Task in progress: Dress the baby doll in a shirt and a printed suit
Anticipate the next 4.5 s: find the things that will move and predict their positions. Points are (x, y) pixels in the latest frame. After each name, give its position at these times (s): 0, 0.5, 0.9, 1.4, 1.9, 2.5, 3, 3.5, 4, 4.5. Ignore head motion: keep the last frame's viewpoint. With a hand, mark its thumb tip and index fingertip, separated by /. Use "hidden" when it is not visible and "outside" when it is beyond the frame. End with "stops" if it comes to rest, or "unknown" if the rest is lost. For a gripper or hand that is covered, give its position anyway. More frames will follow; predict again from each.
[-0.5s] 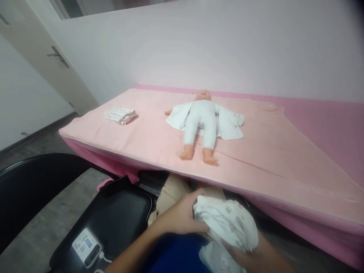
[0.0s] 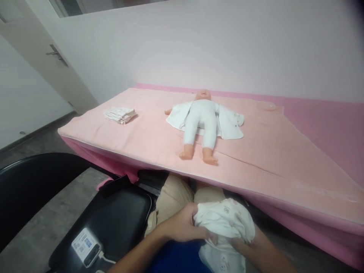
white printed baby suit: (224, 225) (284, 86) (207, 146) (200, 160) (200, 161) (200, 158) (202, 149) stops
left hand: (215, 246)/(218, 234) (235, 108)/(234, 108) (196, 142)/(195, 137) (187, 153)/(186, 151) (184, 153)/(183, 157) (185, 147)/(185, 149) (187, 139)/(187, 135) (179, 130)/(185, 127) (214, 136)/(211, 134) (210, 133)/(211, 132)
right hand: (226, 234)/(219, 201) (249, 102)/(237, 96) (204, 140)/(201, 139) (194, 150)/(191, 150) (190, 153)/(194, 153) (190, 150)/(192, 149) (199, 144)/(196, 140) (210, 138)/(209, 141) (214, 134)/(217, 135) (219, 130)/(216, 133)

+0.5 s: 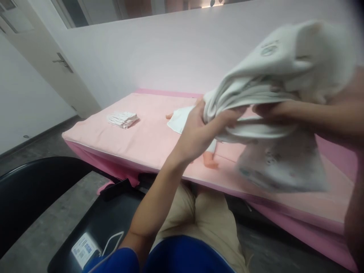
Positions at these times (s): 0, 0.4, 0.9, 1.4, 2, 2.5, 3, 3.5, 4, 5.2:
white printed baby suit: (279, 95) (208, 150) (201, 163) (201, 165) (202, 161) (203, 153) stops
left hand: (234, 115)/(233, 114) (197, 146)/(196, 141) (188, 157)/(187, 155) (186, 156)/(184, 161) (186, 151)/(186, 153) (188, 143)/(188, 138) (180, 134)/(187, 131) (215, 140)/(212, 138) (211, 137)/(212, 136) (210, 135)/(213, 134)
right hand: (247, 109)/(235, 103) (205, 144)/(202, 142) (195, 154)/(192, 153) (191, 156)/(195, 156) (191, 154)/(193, 153) (200, 148)/(197, 144) (211, 142)/(209, 144) (215, 138)/(218, 138) (219, 134)/(216, 137) (211, 144)/(207, 141)

